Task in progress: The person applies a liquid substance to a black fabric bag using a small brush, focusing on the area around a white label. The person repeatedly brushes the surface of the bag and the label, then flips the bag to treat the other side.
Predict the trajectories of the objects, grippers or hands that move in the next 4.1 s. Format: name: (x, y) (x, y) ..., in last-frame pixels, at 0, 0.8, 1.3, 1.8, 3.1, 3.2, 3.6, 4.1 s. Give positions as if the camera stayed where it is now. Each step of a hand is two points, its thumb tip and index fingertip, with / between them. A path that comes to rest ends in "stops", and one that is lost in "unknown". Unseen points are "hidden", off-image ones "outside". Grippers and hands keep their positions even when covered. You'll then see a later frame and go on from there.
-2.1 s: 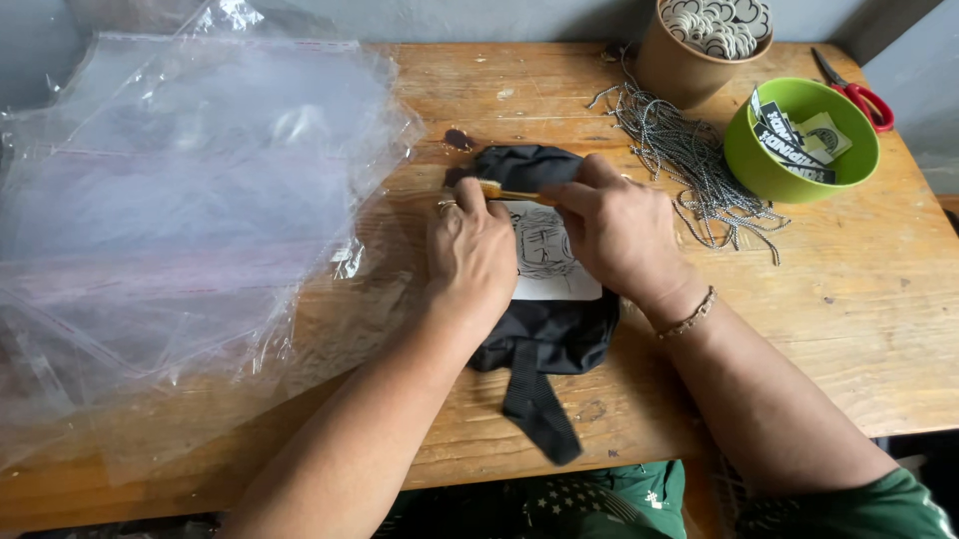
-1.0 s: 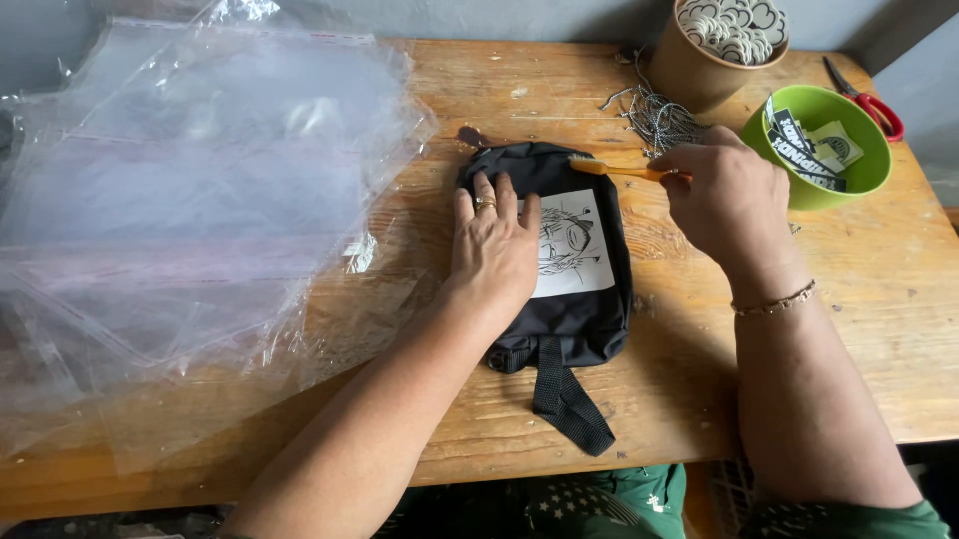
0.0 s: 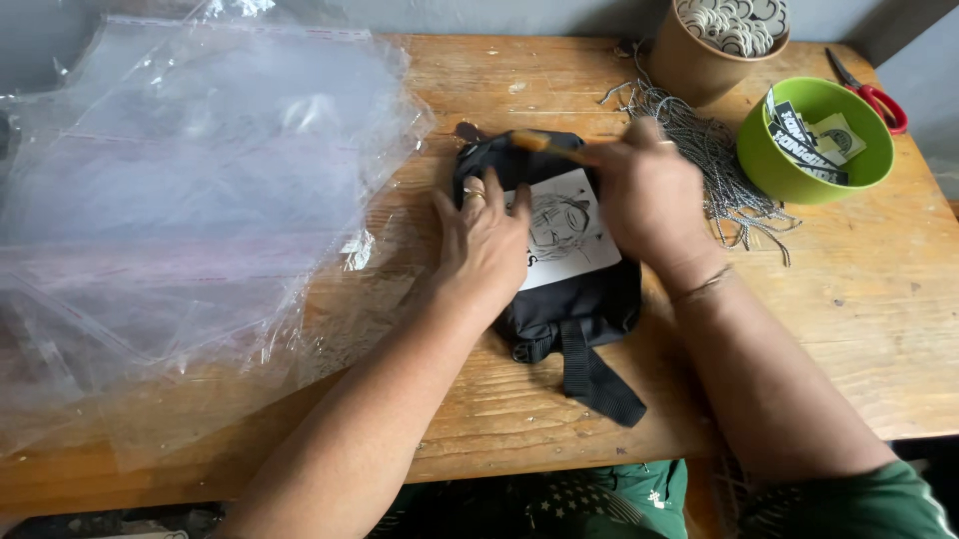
orange toothbrush: (577, 156) (555, 144) (557, 140) (548, 171) (554, 164) (560, 141) (555, 149) (585, 149)
left hand: (507, 230)/(523, 190) (520, 225)/(531, 188) (511, 229)/(529, 194) (512, 222)/(527, 191) (521, 218)/(529, 209) (519, 222)/(527, 208) (523, 221)/(522, 211) (486, 195)/(467, 177)
right hand: (602, 170)/(582, 163) (580, 138)/(553, 139) (570, 149)/(549, 136) (571, 160)/(549, 167) (574, 162)/(554, 160) (580, 138)/(561, 138) (573, 145)/(554, 146) (584, 168)/(600, 127)

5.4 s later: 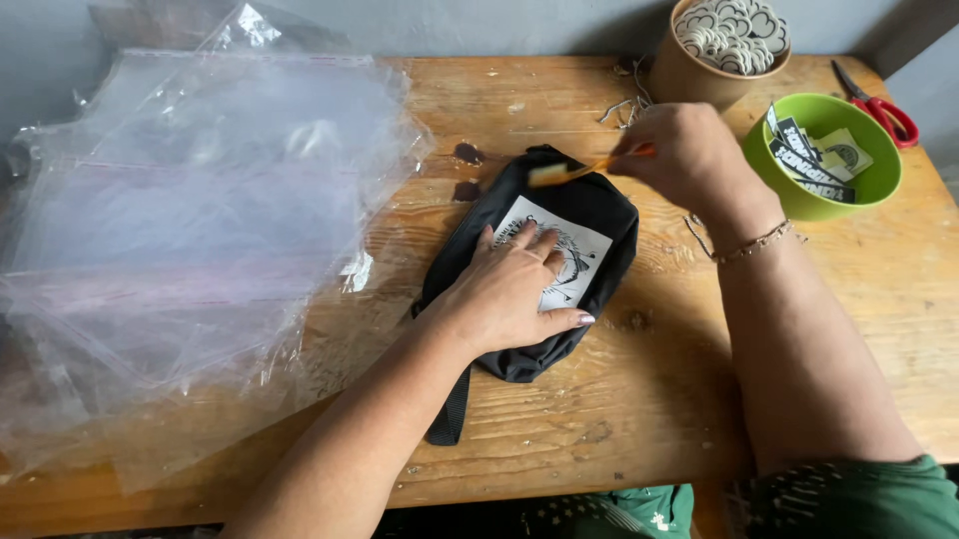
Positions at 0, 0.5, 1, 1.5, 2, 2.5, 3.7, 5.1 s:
orange toothbrush: (596, 165) (572, 190) (564, 202) (578, 177) (588, 166) (598, 166) (581, 177) (596, 179)
left hand: (586, 319)/(561, 262) (589, 320)/(563, 261) (594, 318)/(563, 264) (592, 321)/(566, 262) (593, 319)/(566, 260) (594, 322)/(567, 261) (570, 297)/(560, 237) (567, 276)/(523, 229)
right hand: (610, 167)/(619, 160) (577, 188)/(591, 180) (579, 201)/(576, 190) (594, 174)/(598, 163) (605, 164)/(612, 157) (614, 167)/(626, 164) (604, 177)/(603, 171) (621, 180)/(622, 184)

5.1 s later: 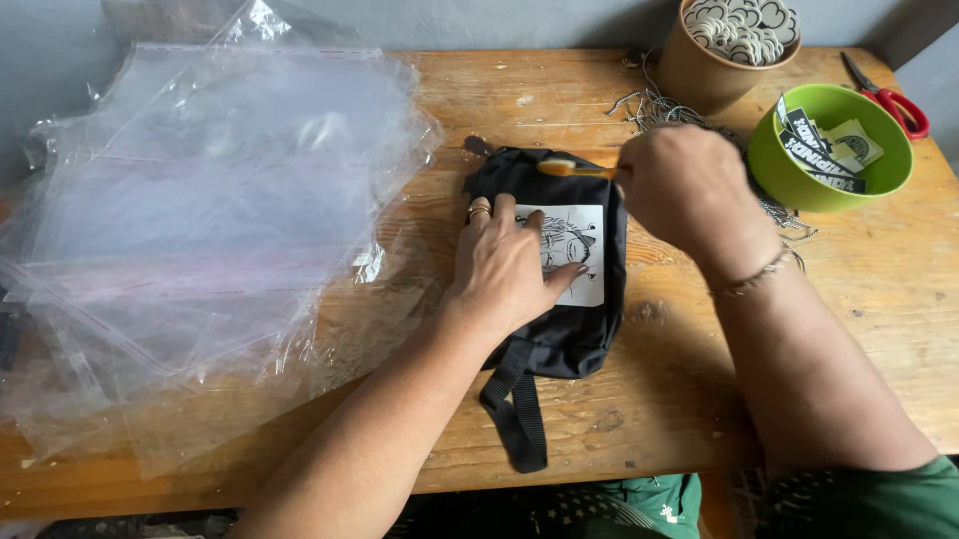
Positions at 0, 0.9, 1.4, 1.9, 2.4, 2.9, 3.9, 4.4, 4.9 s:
black fabric pouch with white label: (545, 262) (537, 261) (532, 259) (537, 247) (540, 253) (550, 251) (559, 256) (557, 256) (559, 247)
orange toothbrush: (605, 172) (558, 192) (561, 182) (575, 176) (563, 147) (604, 145) (550, 163) (566, 175) (535, 200)
left hand: (576, 268)/(533, 222) (555, 249)/(497, 228) (559, 247)/(470, 197) (495, 172)/(462, 154) (464, 178)/(469, 163) (460, 176)/(438, 147) (472, 171)/(465, 166) (462, 165)/(459, 166) (464, 164)/(458, 165)
right hand: (630, 173)/(631, 177) (576, 200)/(564, 204) (580, 194)/(574, 185) (597, 193)/(586, 173) (578, 148)/(573, 138) (624, 156)/(618, 146) (570, 176)/(557, 163) (585, 189)/(574, 177) (555, 207)/(543, 196)

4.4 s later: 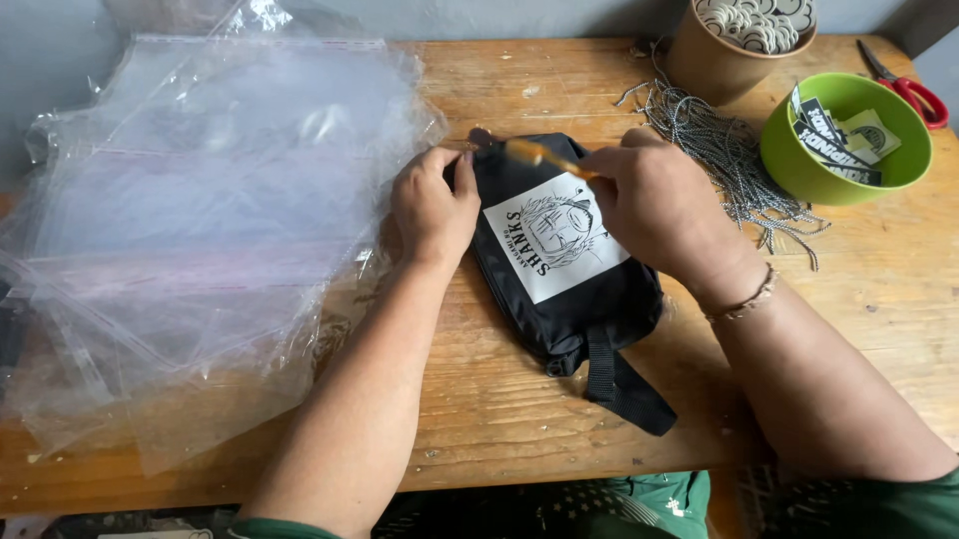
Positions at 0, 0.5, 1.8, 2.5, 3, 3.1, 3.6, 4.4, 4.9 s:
black fabric pouch with white label: (562, 250) (563, 241) (570, 242) (562, 242) (574, 237) (572, 236) (568, 233) (544, 236) (544, 228)
orange toothbrush: (571, 168) (539, 193) (576, 205) (537, 190) (567, 170) (559, 183) (608, 157) (626, 155) (600, 194)
left hand: (465, 158)/(462, 159) (467, 156)/(460, 158) (470, 160)/(465, 159) (469, 164)/(466, 156) (481, 204)/(507, 152) (471, 202)/(492, 187) (598, 234)/(533, 169) (568, 275)/(518, 162) (580, 264)/(498, 148)
right hand: (591, 182)/(579, 170) (560, 200)/(547, 189) (604, 210)/(586, 197) (549, 201)/(534, 186) (585, 179)/(568, 168) (582, 187)/(565, 181) (630, 164)/(616, 153) (645, 160)/(634, 144) (618, 194)/(603, 184)

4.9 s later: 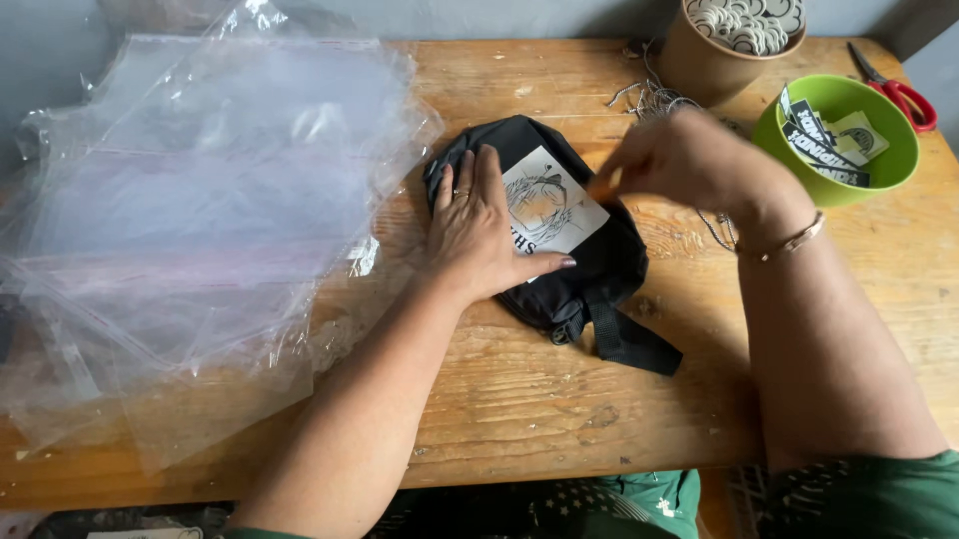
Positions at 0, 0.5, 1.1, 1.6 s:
black fabric pouch with white label: (536, 228) (536, 229) (541, 222) (534, 199)
orange toothbrush: (592, 195) (636, 123) (612, 206) (593, 191)
left hand: (572, 264)/(490, 149) (573, 266)/(479, 149) (585, 258)/(508, 170) (595, 264)/(484, 190)
right hand: (610, 195)/(595, 184) (650, 129)/(636, 109) (649, 186)/(625, 195) (605, 196)/(605, 186)

